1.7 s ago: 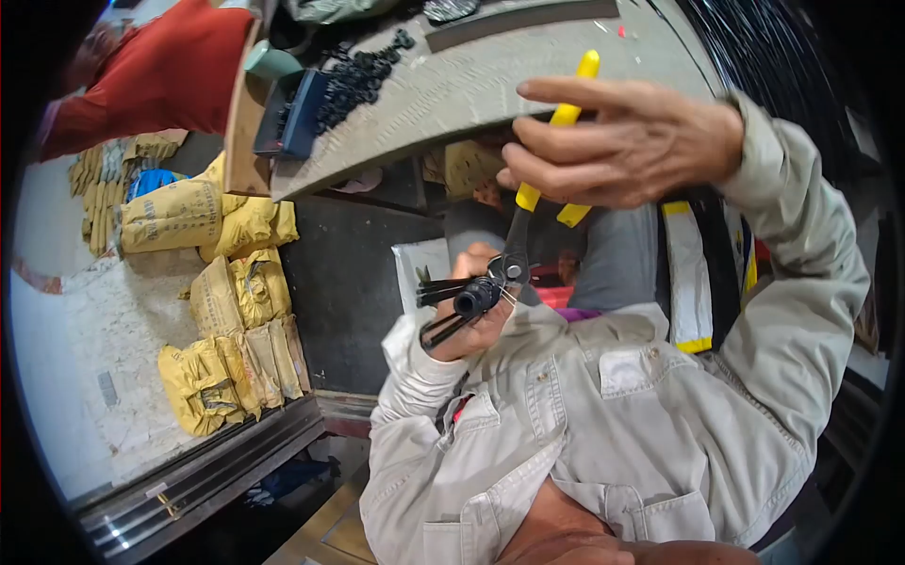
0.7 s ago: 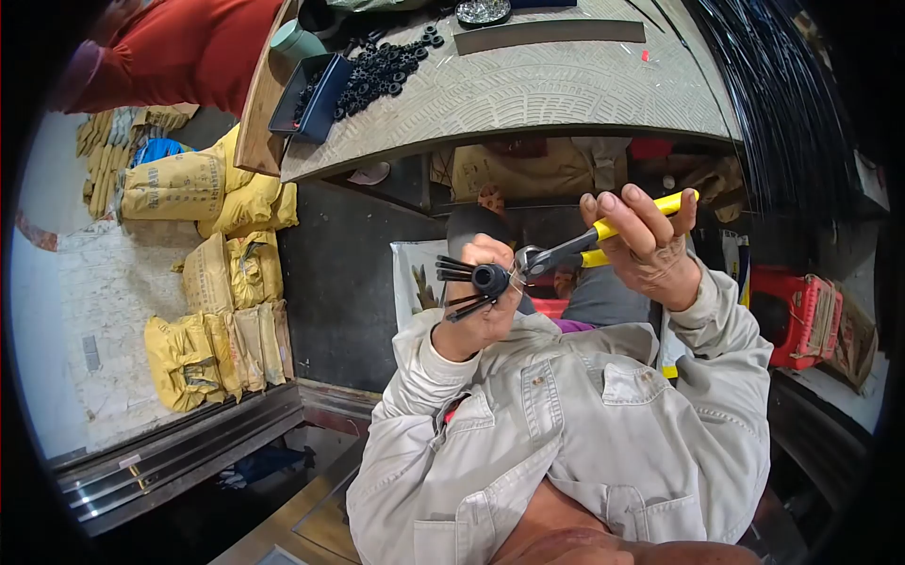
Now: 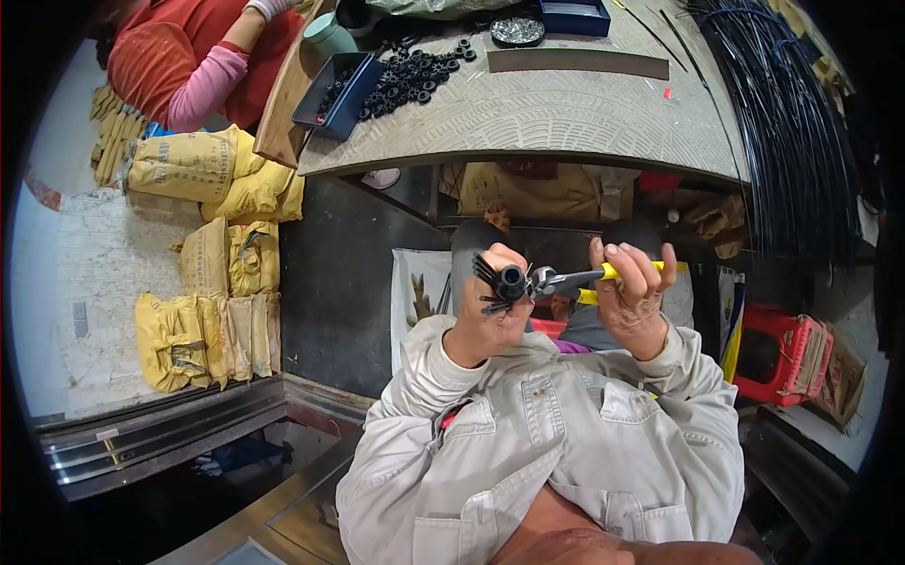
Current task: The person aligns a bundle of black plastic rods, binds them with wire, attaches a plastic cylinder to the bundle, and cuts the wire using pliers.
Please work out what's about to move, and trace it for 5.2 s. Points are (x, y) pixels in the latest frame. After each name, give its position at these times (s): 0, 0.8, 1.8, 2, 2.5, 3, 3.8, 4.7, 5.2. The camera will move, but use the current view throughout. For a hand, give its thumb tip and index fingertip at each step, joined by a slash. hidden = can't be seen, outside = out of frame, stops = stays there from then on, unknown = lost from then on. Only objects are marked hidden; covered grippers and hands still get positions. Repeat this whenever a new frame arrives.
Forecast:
yellow-handled cutting pliers: (587, 281) (585, 315) (583, 283) (568, 282) (547, 271) (549, 248) (521, 231) (548, 240) (543, 246)
bundle of black plastic rods: (502, 285) (499, 317) (499, 300) (492, 289) (473, 290) (454, 292) stops
left hand: (535, 290)/(525, 283) (542, 353)/(550, 289) (552, 326)/(541, 269) (542, 309)/(527, 260) (529, 303)/(486, 223) (494, 281)/(453, 219) (495, 288)/(464, 233) (493, 283)/(446, 218) (498, 277)/(447, 217)
right hand: (606, 262)/(595, 256) (620, 325)/(615, 286) (636, 300)/(611, 270) (594, 308)/(583, 277) (547, 292)/(543, 276) (568, 234)/(540, 215) (498, 294)/(502, 256) (566, 223)/(532, 211) (558, 234)/(534, 215)

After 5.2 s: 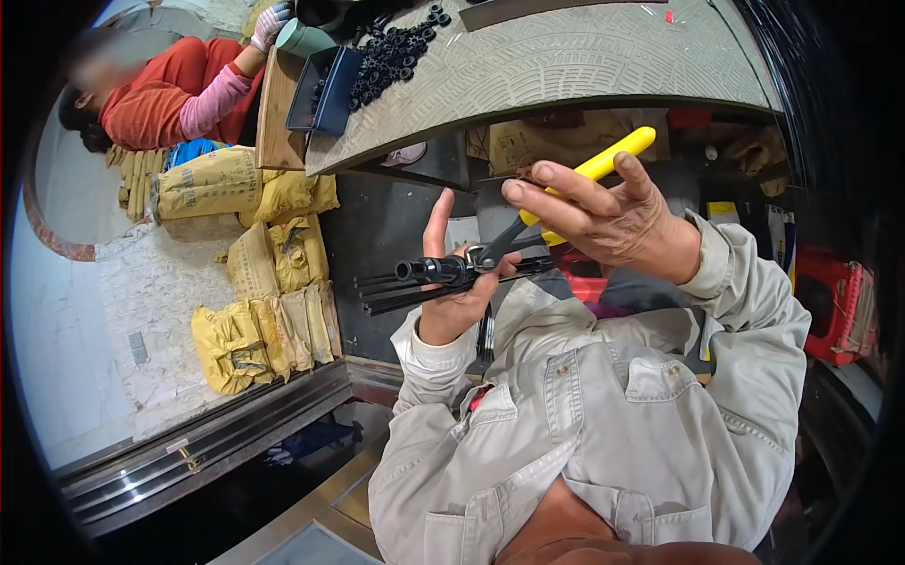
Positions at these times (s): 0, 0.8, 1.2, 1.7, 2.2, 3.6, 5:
yellow-handled cutting pliers: (537, 216) (556, 269) (560, 266) (547, 251) (518, 289) outside (510, 209)
bundle of black plastic rods: (447, 277) (443, 297) (449, 284) (437, 273) (433, 244) (456, 221) (463, 266)
left hand: (498, 254)/(437, 198) (505, 315)/(499, 248) (506, 316)/(511, 252) (435, 296)/(483, 229) (423, 265)/(486, 239) (454, 216)/(484, 194) (477, 278)/(490, 242)
right hand: (556, 199)/(517, 185) (591, 282)/(562, 239) (606, 291)/(581, 250) (591, 269)/(557, 240) (552, 304)/(551, 327) outside (487, 249)/(484, 247)

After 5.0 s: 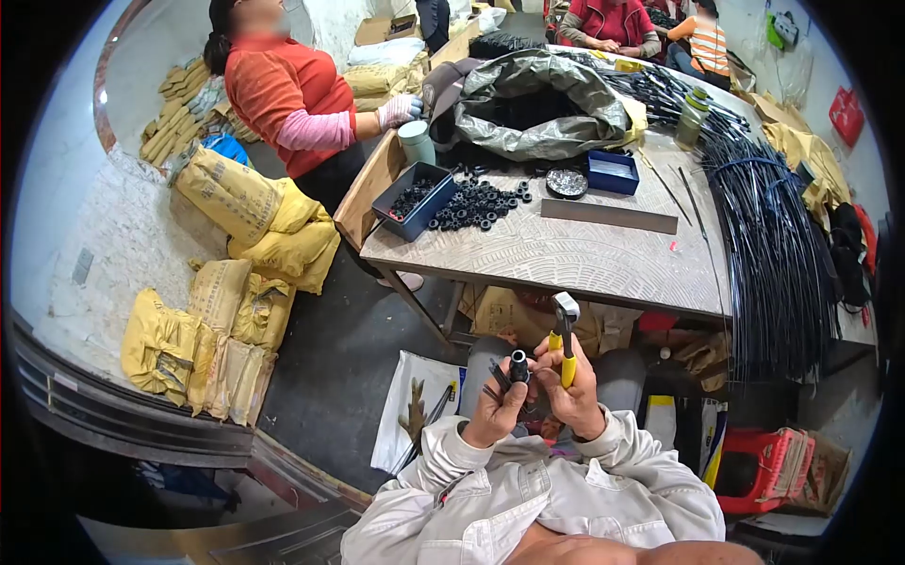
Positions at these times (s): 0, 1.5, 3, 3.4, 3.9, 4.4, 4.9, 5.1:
yellow-handled cutting pliers: (564, 346) (571, 344) (559, 368) (564, 375) (570, 367) (574, 387) (573, 378) (579, 323)
bundle of black plastic rods: (511, 377) (514, 369) (469, 372) (488, 377) (494, 375) (491, 377) (497, 374) (496, 358)
left hand: (522, 386)/(532, 367) (524, 382)/(535, 364) (475, 381)/(502, 360) (497, 388)/(519, 374) (504, 385)/(524, 359) (495, 384)/(525, 373) (506, 383)/(531, 372) (506, 357)/(514, 339)
right hand: (541, 367)/(537, 366) (538, 370)/(538, 366) (570, 371)/(559, 359) (588, 372)/(574, 355) (600, 364)/(589, 342) (605, 399)/(583, 392) (605, 389)/(584, 382) (591, 339)/(592, 316)

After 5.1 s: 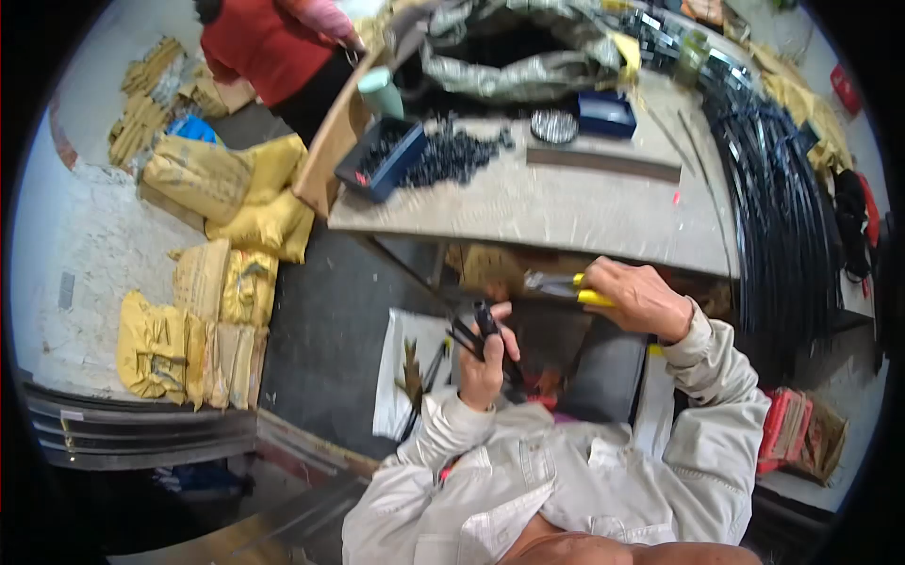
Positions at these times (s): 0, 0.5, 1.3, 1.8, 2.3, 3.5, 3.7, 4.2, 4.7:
yellow-handled cutting pliers: (577, 290) (621, 208) stops
bundle of black plastic rods: (484, 336) (454, 335) (565, 325) (534, 350) (488, 315) (610, 294) (609, 292) (586, 286) (583, 305)
small black plastic cylinder: hidden hidden hidden hidden hidden (616, 272) (616, 271) (588, 272) (587, 284)
thin silver binding wire: hidden hidden (568, 323) (530, 352) (483, 326) (608, 306) (608, 301) (582, 291) (572, 294)
left hand: (496, 337)/(503, 311) (341, 327)/(367, 315) (564, 340)/(564, 328) (540, 358)/(541, 341) (499, 325)/(504, 312) (618, 305)/(614, 289) (619, 299)/(615, 285) (595, 294)/(587, 276) (574, 307)/(573, 281)
right hand: (591, 309)/(592, 284) (531, 401)/(522, 383) (562, 343)/(561, 326) (539, 368)/(551, 356) (479, 182)/(484, 179) (628, 272)/(625, 268) (631, 280)/(627, 272) (591, 291)/(600, 269) (597, 294)/(599, 278)

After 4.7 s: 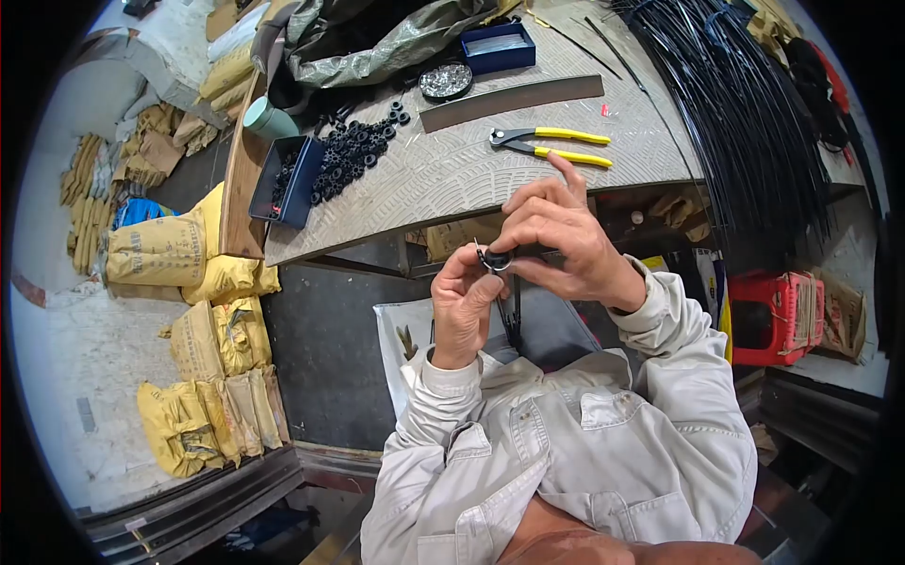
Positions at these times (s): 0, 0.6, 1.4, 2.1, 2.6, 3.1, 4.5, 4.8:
bundle of black plastic rods: (503, 280) (495, 291) (473, 333) (471, 365) (462, 344) (469, 342) (475, 374) (459, 366)
small black plastic cylinder: (496, 258) (483, 271) (463, 330) (462, 365) (450, 340) (452, 338) (457, 377) (449, 358)
thin silver binding wire: (491, 268) (475, 274) (480, 328) (476, 350) (450, 323) (434, 327) (476, 364) (465, 354)
left hand: (496, 283)/(490, 252) (491, 293)/(474, 255) (457, 346)/(457, 319) (454, 378)/(460, 354) (448, 352)/(444, 336) (447, 345)/(439, 323) (490, 393)/(477, 366) (459, 378)/(473, 342)
right hand: (515, 264)/(506, 249) (504, 278)/(493, 264) (476, 353)/(482, 324) (484, 386)/(482, 353) (464, 355)/(465, 324) (470, 345)/(467, 326) (485, 364)/(476, 357) (567, 175)/(579, 155)

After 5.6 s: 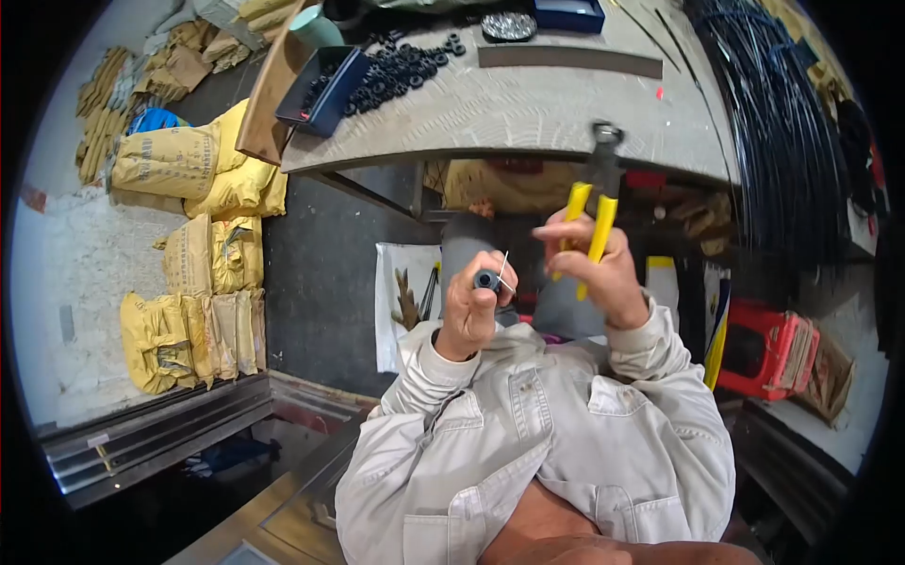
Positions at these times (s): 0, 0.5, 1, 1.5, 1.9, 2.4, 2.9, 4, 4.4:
yellow-handled cutting pliers: (594, 198) (581, 217) (540, 200) (579, 239) (588, 239) (574, 240) (556, 263) (566, 285) (552, 259)
bundle of black plastic rods: (492, 288) (495, 293) (505, 296) (484, 278) (487, 278) (485, 278) (475, 273) (498, 296) (480, 281)
small black plastic cylinder: (485, 280) (490, 286) (501, 290) (479, 269) (484, 268) (482, 268) (472, 266) (496, 291) (476, 274)
thin silver binding wire: (502, 277) (508, 281) (521, 289) (499, 267) (504, 267) (498, 271) (491, 268) (513, 288) (493, 269)
left hand: (483, 296)/(506, 286) (496, 300)/(507, 285) (500, 300)/(518, 293) (470, 279)/(514, 238) (476, 282)/(521, 241) (470, 278)/(509, 227) (473, 276)/(498, 227) (529, 326)/(524, 267) (497, 289)/(504, 251)
right hand: (556, 262)/(543, 236) (511, 289)/(522, 274) (531, 283)/(530, 276) (607, 209)/(579, 196) (610, 212)/(589, 204) (598, 208)/(569, 196) (579, 253)/(565, 224) (599, 314)/(578, 275) (587, 280)/(576, 248)

